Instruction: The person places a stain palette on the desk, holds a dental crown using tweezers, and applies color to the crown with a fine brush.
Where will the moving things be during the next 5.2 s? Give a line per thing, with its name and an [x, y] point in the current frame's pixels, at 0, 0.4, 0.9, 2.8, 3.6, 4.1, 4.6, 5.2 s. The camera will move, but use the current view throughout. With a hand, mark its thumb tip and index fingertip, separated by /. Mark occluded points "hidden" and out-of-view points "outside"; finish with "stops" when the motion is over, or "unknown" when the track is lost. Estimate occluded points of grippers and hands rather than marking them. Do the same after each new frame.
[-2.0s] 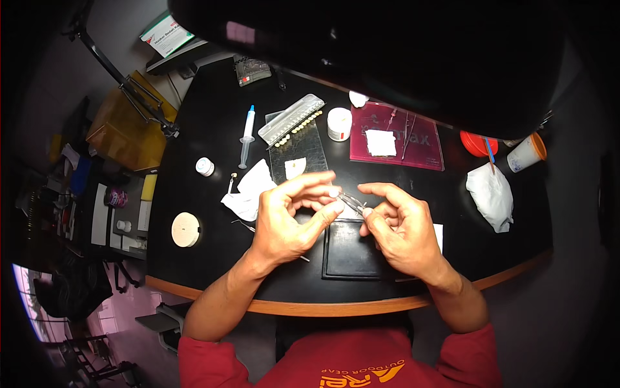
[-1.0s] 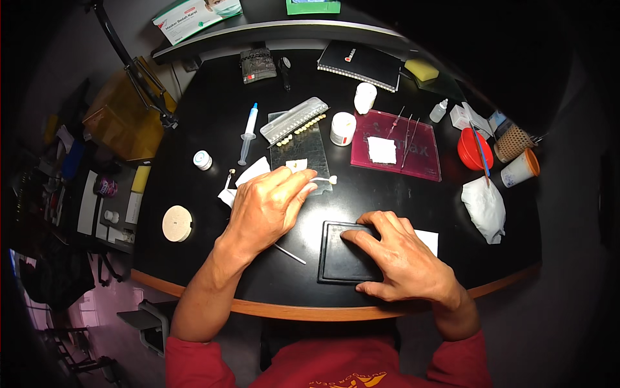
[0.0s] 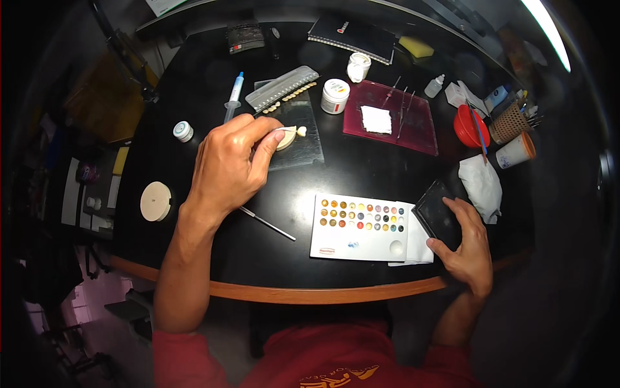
curved metal tweezers: [281, 129] [178, 98] [224, 100] [302, 185] [299, 178] [298, 174] [292, 173] [291, 171]
ivory dental crown: [301, 131] [206, 78] [250, 92] [332, 197] [329, 191] [327, 187] [322, 186] [319, 183]
fine black brush: hidden hidden hidden [484, 251] [450, 244] [446, 241] [453, 245] [437, 269]
left hand: [276, 129]/[277, 124] [187, 88]/[186, 86] [227, 98]/[225, 95] [311, 184]/[303, 180] unknown
right hand: [432, 242]/[446, 199] [418, 209]/[417, 190] [430, 94]/[426, 90] [504, 255]/[493, 248] [443, 238]/[443, 235] [437, 232]/[438, 231] [449, 240]/[447, 236] [429, 263]/[436, 261]

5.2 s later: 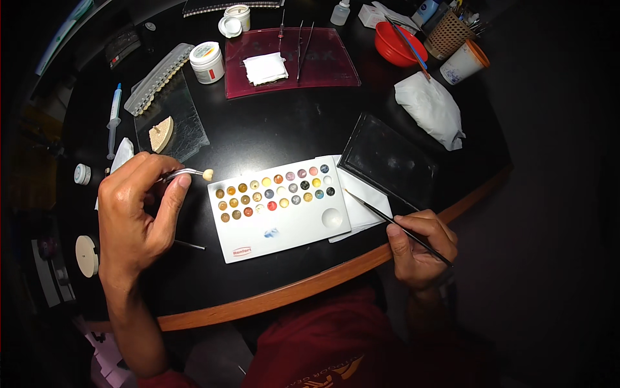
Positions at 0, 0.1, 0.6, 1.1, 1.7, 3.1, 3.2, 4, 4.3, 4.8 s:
curved metal tweezers: [171, 175] [171, 176] [172, 174] [184, 164] [189, 167] [192, 171] [193, 171] [197, 174] [200, 174] [180, 172]
ivory dental crown: [208, 175] [207, 175] [208, 174] [214, 164] [215, 176] [216, 180] [217, 181] [222, 184] [224, 184] [232, 183]
fine black brush: [400, 227] [401, 228] [407, 232] [407, 220] [404, 241] [403, 243] [404, 243] [403, 242] [404, 240] [410, 239]
left hand: [183, 172]/[177, 171] [182, 172]/[177, 172] [178, 173]/[174, 170] [184, 166]/[185, 155] [181, 170]/[181, 164] [186, 172]/[185, 165] unknown
right hand: [388, 222]/[396, 218] [390, 221]/[397, 222] [398, 219]/[404, 225] [403, 220]/[398, 209] [375, 226]/[373, 221] [373, 231]/[371, 224] [371, 233]/[370, 224] [371, 229]/[368, 225] [374, 227]/[369, 223] [387, 226]/[385, 218]

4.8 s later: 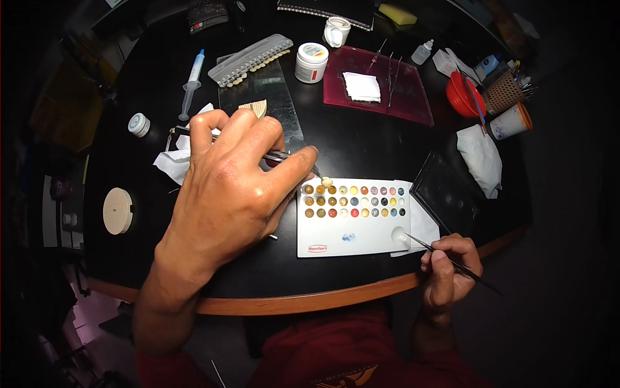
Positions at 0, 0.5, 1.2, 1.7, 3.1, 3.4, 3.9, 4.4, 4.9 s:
curved metal tweezers: [275, 156] [292, 181] [299, 185] [299, 186] [292, 190] [288, 189] [289, 189] [294, 192] [296, 193]
ivory dental crown: [326, 181] [340, 189] [336, 192] [334, 193] [344, 208] [341, 205] [344, 204] [344, 209] [345, 210]
fine black brush: [452, 263] [412, 261] [394, 253] [393, 254] [446, 264] stops
left hand: [291, 172]/[306, 151] [296, 194]/[330, 166] [295, 198]/[327, 170] [295, 199]/[325, 172] [291, 196]/[320, 170] [283, 195]/[315, 169] [283, 193]/[314, 167] [285, 197]/[326, 173] [296, 199]/[328, 176]
right hand: [437, 250]/[435, 243] [386, 246]/[389, 233] [368, 233]/[365, 218] [372, 236]/[364, 218] [430, 250]/[424, 244] unknown

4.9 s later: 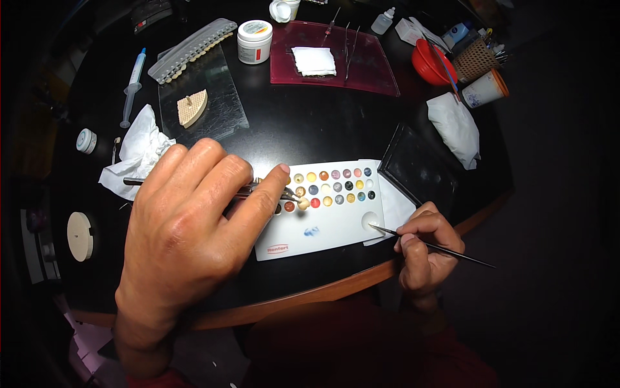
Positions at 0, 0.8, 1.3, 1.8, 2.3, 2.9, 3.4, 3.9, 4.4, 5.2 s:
curved metal tweezers: [244, 191] [258, 194] [271, 191] [270, 192] [268, 192] [267, 193] [265, 195] [264, 196] [263, 196] [258, 196]
fine black brush: [433, 246] [417, 240] [390, 239] [385, 238] [384, 239] [385, 239] stops
left hand: [246, 197]/[278, 166] [251, 210]/[283, 174] [258, 211]/[281, 177] [256, 211]/[280, 179] [257, 217]/[277, 182] stops
right hand: [406, 235]/[402, 230] [390, 233]/[386, 225] [357, 226]/[346, 218] [353, 225]/[340, 218] [352, 226]/[340, 220] [355, 227]/[342, 220] [351, 227]/[341, 218] [351, 227]/[340, 222] [350, 226]/[342, 220] [358, 229]/[343, 223]

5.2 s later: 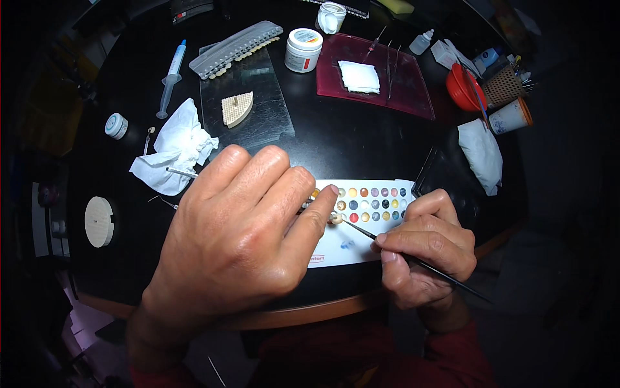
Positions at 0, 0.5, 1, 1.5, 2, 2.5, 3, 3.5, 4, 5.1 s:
curved metal tweezers: [304, 206] [298, 202] [288, 201] [292, 204] [292, 203] [294, 204] [293, 204] [293, 204] [285, 204] [294, 212]
ivory dental crown: [336, 218] [336, 217] [337, 219] [343, 223] [342, 223] [343, 224] [342, 224] [342, 224] [343, 228] [347, 232]
fine black brush: [417, 261] [458, 255] [461, 255] [452, 261] [413, 270] [413, 271] [413, 271] [411, 272] [456, 262] [421, 273]
left hand: [296, 219]/[324, 188] [295, 210]/[324, 186] [293, 205]/[324, 184] [288, 208]/[323, 183] stops
right hand: [392, 246]/[382, 239] [436, 243]/[432, 236] [434, 248]/[430, 242] [434, 252]/[430, 244] [382, 253]/[379, 245] [384, 252]/[380, 243] [380, 252]/[377, 245] [380, 254]/[376, 247] [437, 250]/[434, 244] [390, 256]/[388, 249]

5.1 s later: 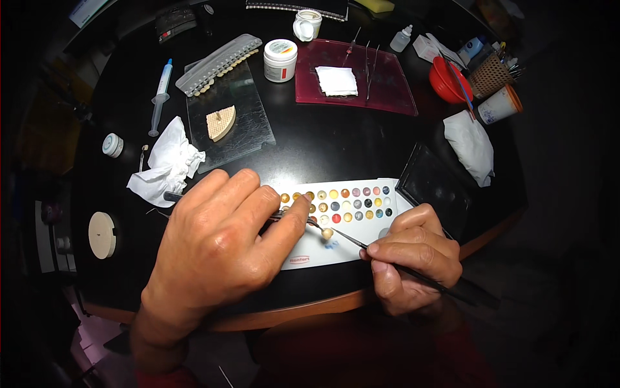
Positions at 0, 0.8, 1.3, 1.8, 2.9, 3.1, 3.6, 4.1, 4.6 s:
curved metal tweezers: [276, 216] [280, 215] [279, 216] [279, 216] [279, 213] [274, 213] [272, 215] [272, 218] [289, 216]
fine black brush: [404, 269] [394, 274] [394, 278] [395, 277] [441, 262] [445, 261] [444, 259] [445, 258] [401, 276]
right hand: [374, 254]/[368, 247] [366, 256]/[359, 252] [366, 261]/[359, 255] [368, 258]/[361, 252] [418, 253]/[416, 244] [424, 251]/[421, 243] [418, 249]/[413, 241] [418, 250]/[413, 242] [373, 262]/[369, 255]

